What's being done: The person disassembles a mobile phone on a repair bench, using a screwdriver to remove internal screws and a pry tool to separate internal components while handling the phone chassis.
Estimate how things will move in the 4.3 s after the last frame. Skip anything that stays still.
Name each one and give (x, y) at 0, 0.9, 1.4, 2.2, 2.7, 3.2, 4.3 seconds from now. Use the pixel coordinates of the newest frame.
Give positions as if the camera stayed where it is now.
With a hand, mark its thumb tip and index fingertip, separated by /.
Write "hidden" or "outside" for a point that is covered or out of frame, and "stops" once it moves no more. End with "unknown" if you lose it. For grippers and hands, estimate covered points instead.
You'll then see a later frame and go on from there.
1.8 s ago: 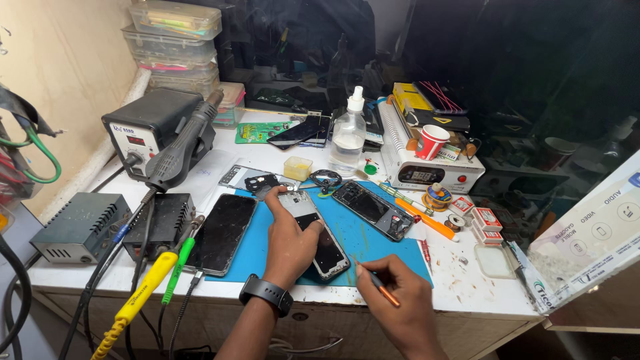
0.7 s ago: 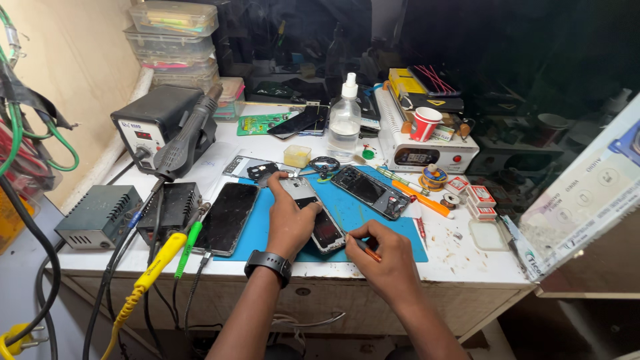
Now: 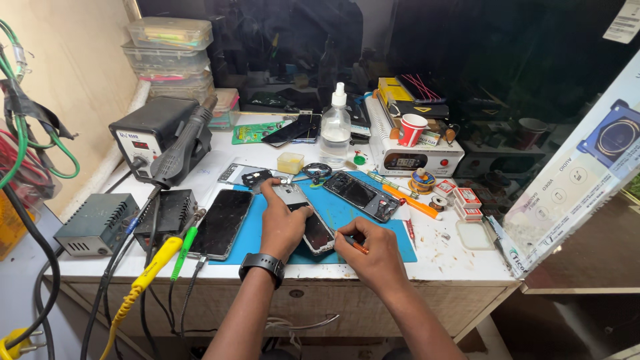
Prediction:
copper-handled pry knife: (355, 244) (354, 246) (361, 253) (398, 223) (380, 200) (390, 203) (370, 246)
right hand: (337, 237)/(341, 236) (340, 242)/(345, 241) (342, 243)/(348, 246) (376, 221)/(375, 217) (365, 208)/(357, 204) (378, 199)/(369, 222) (354, 242)/(363, 246)

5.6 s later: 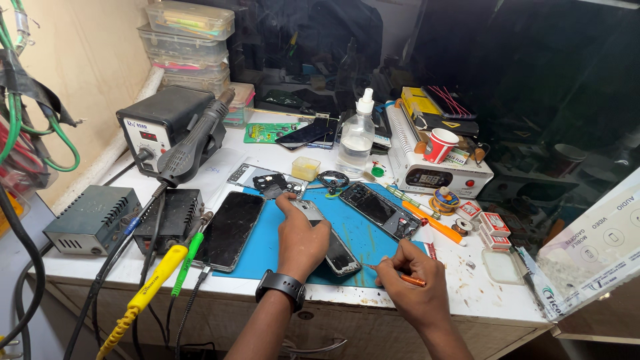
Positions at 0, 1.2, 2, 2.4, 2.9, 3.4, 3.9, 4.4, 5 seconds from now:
copper-handled pry knife: (402, 276) (384, 257) (376, 244) (374, 241) (391, 276) (385, 281) (377, 271) (398, 282) (396, 281)
right hand: (382, 259)/(395, 275) (366, 247)/(377, 261) (362, 237)/(371, 250) (356, 232)/(367, 246) (370, 268)/(375, 269) (366, 272)/(372, 274) (358, 263)/(365, 265) (377, 277)/(379, 275) (375, 276)/(377, 275)

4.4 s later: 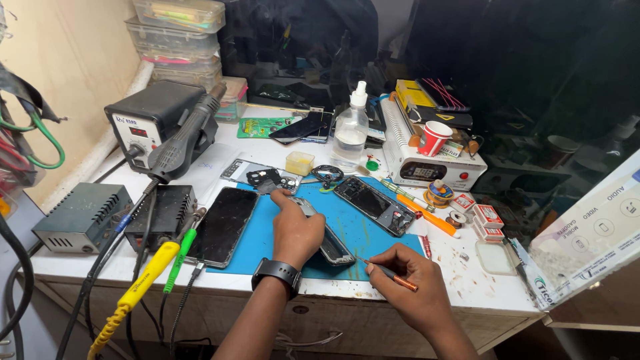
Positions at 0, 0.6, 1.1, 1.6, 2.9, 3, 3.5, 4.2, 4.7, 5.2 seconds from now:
copper-handled pry knife: (392, 275) (390, 274) (389, 275) (382, 268) (374, 263) (373, 261) (362, 248) (360, 248) (365, 252) (373, 266)
right hand: (371, 270)/(373, 268) (369, 269)/(371, 269) (369, 269)/(370, 269) (361, 260)/(365, 264) (355, 255)/(361, 254) (354, 254)/(359, 253) (343, 243)/(351, 241) (342, 242)/(350, 240) (346, 247)/(353, 246) (353, 257)/(359, 254)

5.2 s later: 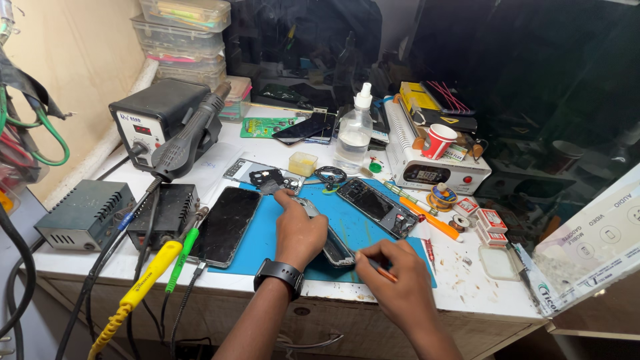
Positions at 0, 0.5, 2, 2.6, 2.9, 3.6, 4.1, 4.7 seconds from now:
copper-handled pry knife: (379, 269) (368, 252) (370, 236) (380, 249) (375, 257) (368, 249) stops
left hand: (316, 220)/(289, 194) (318, 218)/(290, 193) (328, 214)/(299, 177) (319, 216)/(293, 189) stops
right hand: (358, 260)/(364, 257) (351, 247)/(360, 246) (345, 225)/(354, 228) (363, 243)/(367, 225) (357, 249)/(360, 248) (353, 241)/(360, 241) (349, 238)/(356, 239) (349, 239)/(354, 238)

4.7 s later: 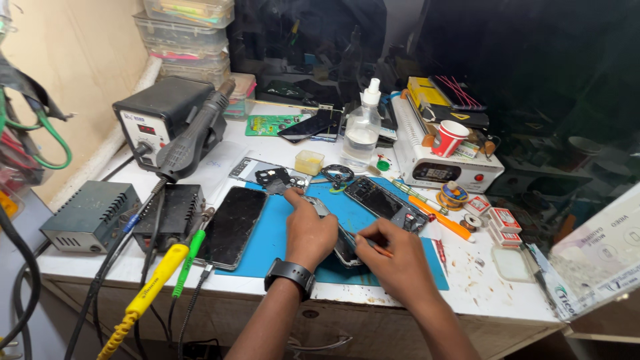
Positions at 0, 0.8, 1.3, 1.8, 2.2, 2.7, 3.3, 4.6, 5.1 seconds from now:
silver and black phone chassis: (340, 237) (338, 237) (339, 236) (338, 236) (348, 225) (382, 279) (345, 233) stops
copper-handled pry knife: (374, 246) (365, 240) (368, 242) (369, 235) (417, 230) (406, 232) (393, 233) (389, 233) (386, 238)
left hand: (326, 218)/(298, 192) (325, 217)/(298, 191) (325, 217)/(297, 190) (326, 217)/(300, 191) (345, 194)/(313, 161) (375, 287)/(357, 244) (345, 212)/(314, 182) (336, 219)/(305, 193) (335, 219)/(304, 194)
right hand: (356, 240)/(361, 239) (350, 239)/(354, 234) (353, 244)/(354, 236) (352, 233)/(354, 225) (404, 202)/(388, 201) (406, 201)/(385, 202) (376, 225)/(375, 218) (369, 225)/(371, 235) (367, 230)/(368, 230)

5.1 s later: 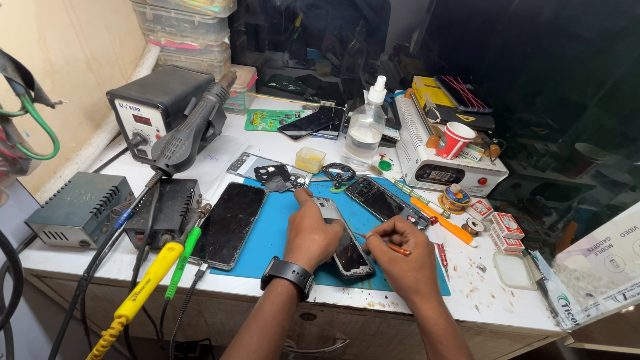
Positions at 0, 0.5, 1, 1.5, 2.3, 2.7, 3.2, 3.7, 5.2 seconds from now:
copper-handled pry knife: (390, 246) (389, 244) (382, 243) (386, 244) (391, 237) (367, 228) (393, 249) (387, 255) (391, 259)
opened black and grey phone: (387, 203) (387, 203) (387, 203) (387, 203) (387, 203) (367, 198) (378, 212) stops
right hand: (370, 236)/(371, 237) (369, 235)/(372, 242) (366, 233)/(371, 244) (366, 230)/(372, 241) (368, 223)/(367, 226) (349, 225)/(357, 225) (374, 239)/(372, 222) (369, 244)/(369, 250) (374, 246)/(374, 250)

